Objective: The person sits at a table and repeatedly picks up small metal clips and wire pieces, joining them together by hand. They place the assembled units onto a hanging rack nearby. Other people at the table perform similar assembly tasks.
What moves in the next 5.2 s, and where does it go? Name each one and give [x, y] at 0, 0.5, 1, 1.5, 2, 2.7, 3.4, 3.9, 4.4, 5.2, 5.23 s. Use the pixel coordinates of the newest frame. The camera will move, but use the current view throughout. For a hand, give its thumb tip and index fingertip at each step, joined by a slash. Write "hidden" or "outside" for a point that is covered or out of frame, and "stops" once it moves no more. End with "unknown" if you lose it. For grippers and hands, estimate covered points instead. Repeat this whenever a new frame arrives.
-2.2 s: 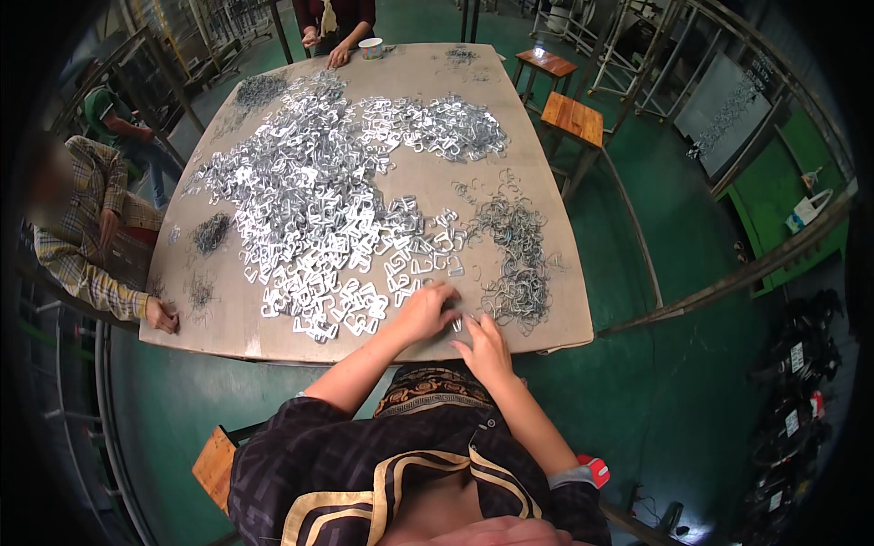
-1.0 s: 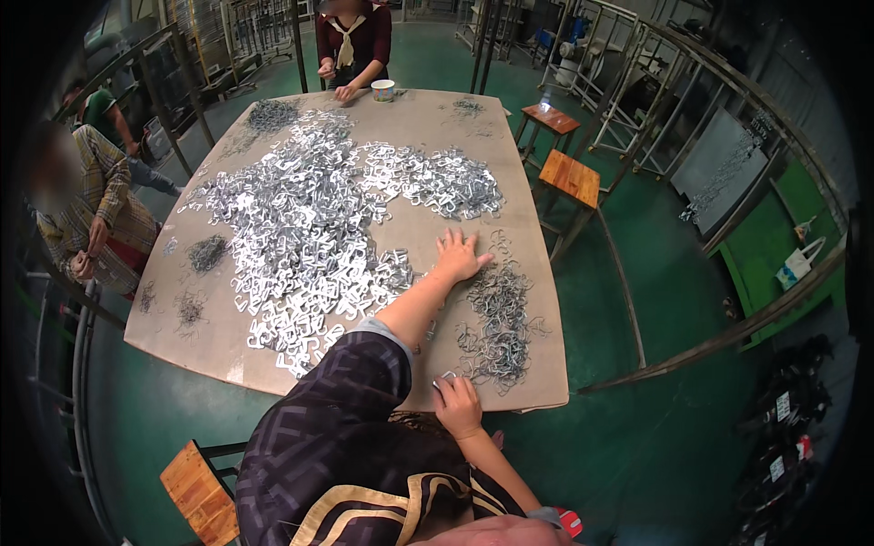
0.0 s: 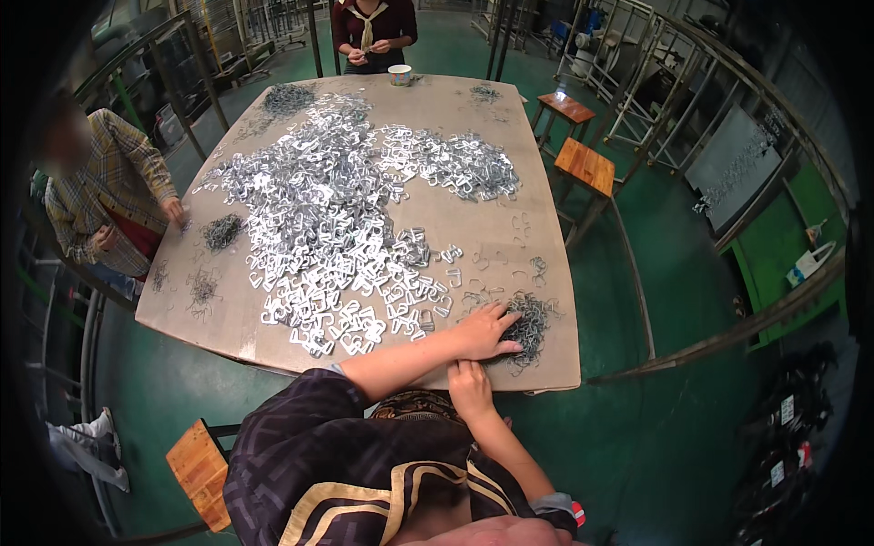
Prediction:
chain of metal clips and wire hooks: hidden hidden hidden [477, 353] [465, 349] [430, 364] [426, 362] [454, 358] [499, 357] [484, 357] [484, 356]
left hand: [518, 348]/[517, 312] [470, 278]/[468, 277] [479, 274]/[478, 272] [454, 314]/[449, 308] [458, 354]/[453, 351] [429, 366]/[424, 363] [429, 363]/[427, 357] [446, 367]/[447, 359] [467, 296]/[463, 295] [476, 355]/[472, 351] [476, 354]/[472, 349]
right hand: [454, 371]/[453, 358] [450, 369]/[451, 364] [461, 368]/[459, 365] [481, 363]/[478, 345] [468, 359]/[480, 338] [452, 342]/[460, 329] [439, 332]/[441, 320] [467, 353]/[468, 342] [504, 368]/[507, 355] [486, 365]/[501, 339] [484, 366]/[499, 339]

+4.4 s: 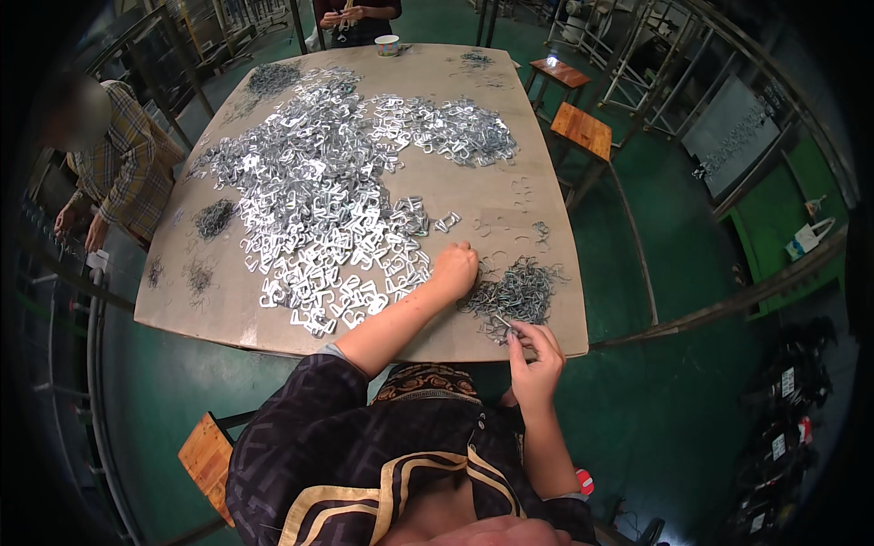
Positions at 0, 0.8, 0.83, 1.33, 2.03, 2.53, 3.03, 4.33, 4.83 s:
chain of metal clips and wire hooks: [507, 326] [492, 326] [491, 326] [415, 323] [465, 334] [519, 331] [511, 327] [422, 321] [478, 358]
left hand: [468, 265]/[465, 263] [483, 325]/[479, 321] [483, 324]/[479, 319] [412, 325]/[407, 321] [455, 340]/[451, 333] [467, 274]/[470, 269] [467, 267]/[467, 262] [413, 319]/[405, 313] [476, 359]/[470, 352]
right hand: [512, 338]/[514, 323] [494, 335]/[508, 307] [492, 336]/[506, 307] [438, 314]/[451, 303] [472, 314]/[468, 318] [513, 333]/[520, 326] [515, 337]/[521, 329] [417, 310]/[427, 296] [497, 329]/[500, 307]

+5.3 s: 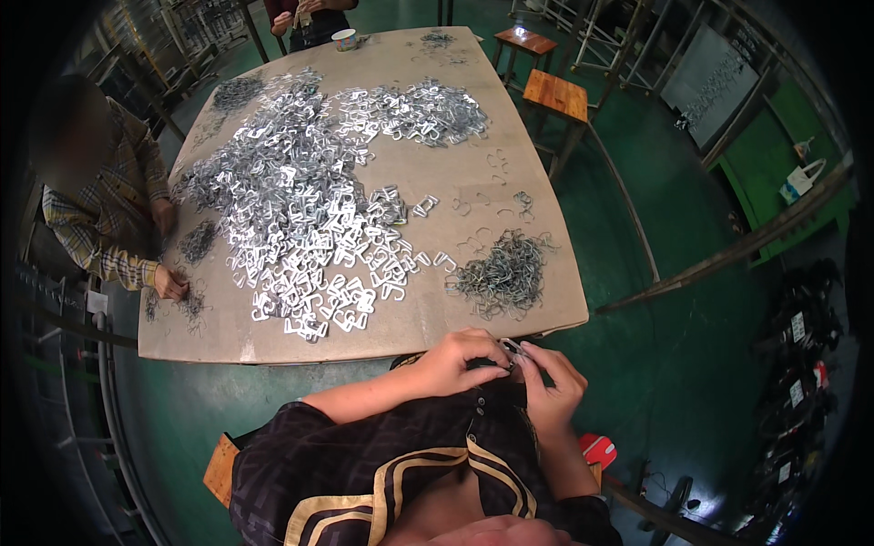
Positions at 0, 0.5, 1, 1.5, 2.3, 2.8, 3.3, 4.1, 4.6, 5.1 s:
chain of metal clips and wire hooks: [511, 355] [508, 359] [491, 354] [488, 358] [468, 362] [466, 365] [465, 365] [479, 349] [506, 351] [493, 360]
silver metal clip: [444, 262] [444, 262] [444, 262] [444, 262] [442, 254] [441, 250] [477, 243] [491, 332] hidden hidden
left hand: [501, 374]/[503, 361] [455, 282]/[453, 277] [477, 352]/[475, 343] [486, 364]/[484, 358] [480, 371]/[475, 367] [483, 373]/[475, 370] [480, 375]/[477, 368] [484, 359]/[483, 349] [499, 274]/[509, 262] [447, 294]/[443, 290]
right hand: [524, 356]/[526, 344] [523, 366]/[527, 354] [502, 362]/[513, 335] [499, 366]/[506, 338] [441, 259]/[439, 253] [442, 267]/[443, 247] [469, 254]/[468, 236] [501, 336]/[502, 324] [521, 353]/[524, 345] [506, 361]/[508, 355]

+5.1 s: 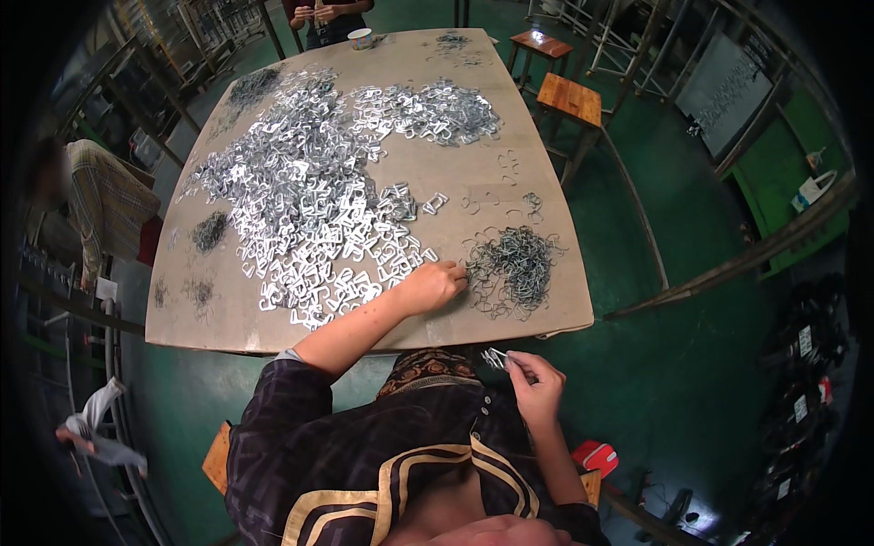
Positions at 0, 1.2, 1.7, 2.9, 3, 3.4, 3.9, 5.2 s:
chain of metal clips and wire hooks: [496, 359] [482, 363] [490, 353] [478, 366] [478, 365] [477, 368] [477, 372] [489, 349]
silver metal clip: hidden hidden hidden hidden hidden [444, 299] [467, 307] [491, 328]
left hand: [454, 292]/[451, 288] [453, 295]/[448, 287] [483, 364]/[479, 353] [476, 373]/[471, 370] [478, 372]/[472, 369] [475, 373]/[467, 370] [474, 379]/[469, 373] [488, 358]/[484, 351]
right hand: [509, 361]/[511, 355] [495, 365]/[496, 355] [494, 360]/[504, 334] [457, 314]/[438, 304] [453, 314]/[437, 308] [446, 322]/[435, 314] [462, 319]/[465, 311] [499, 330]/[499, 330]

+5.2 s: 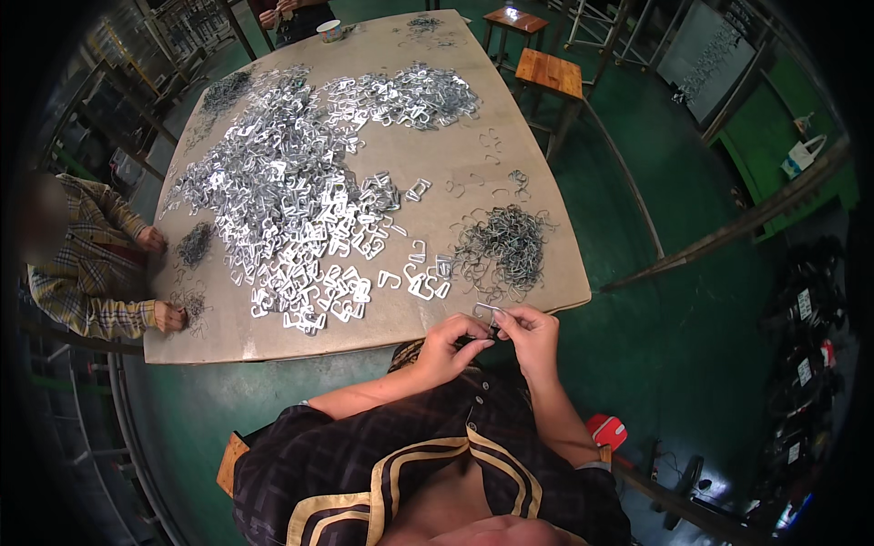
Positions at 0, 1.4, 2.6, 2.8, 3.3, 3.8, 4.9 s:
chain of metal clips and wire hooks: [486, 334] [490, 336] [478, 340] [482, 342] [480, 357] [478, 357] [484, 335]
left hand: [485, 344]/[481, 337] [462, 268]/[462, 262] [477, 335]/[473, 336] [477, 347]/[476, 343] [477, 362]/[473, 353] [473, 362]/[470, 357] [480, 349]/[478, 339]
right hand: [494, 314]/[495, 314] [499, 342]/[503, 335] [479, 347]/[484, 341] [481, 350]/[485, 343] [468, 321]/[473, 304] [445, 296]/[448, 288] [493, 337]/[496, 334]

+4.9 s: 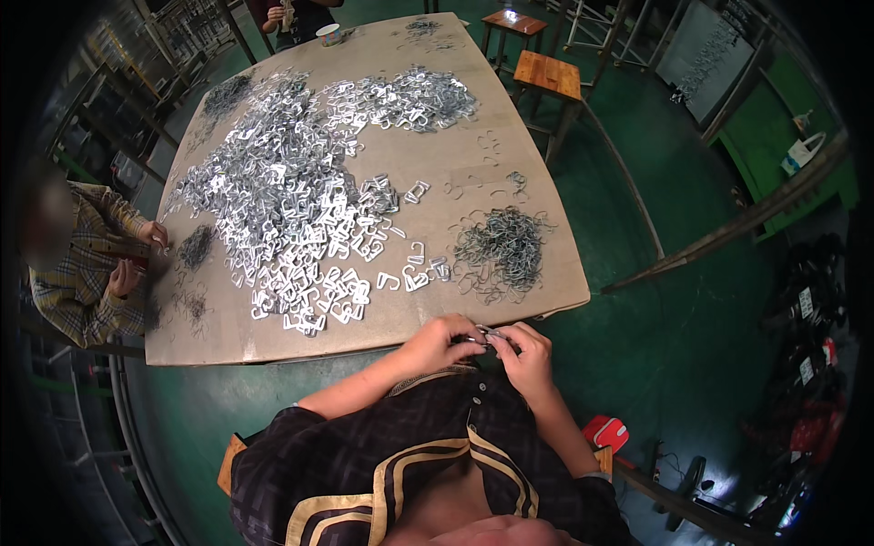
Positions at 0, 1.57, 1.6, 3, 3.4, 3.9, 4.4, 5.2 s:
silver metal clip: hidden hidden hidden [455, 279] [481, 301] [488, 324] hidden hidden
left hand: [479, 349]/[477, 340] [485, 329]/[482, 326] [486, 329]/[483, 327] [482, 353]/[480, 350] [483, 339]/[480, 336] [486, 343]/[481, 337] [464, 273]/[462, 271] [486, 295]/[478, 292]
right hand: [492, 338]/[495, 335] [490, 337]/[491, 332] [490, 337]/[491, 332] [454, 287]/[450, 274] [491, 297]/[495, 298] [494, 329]/[500, 330] [507, 338]/[516, 336] [501, 344]/[507, 340]

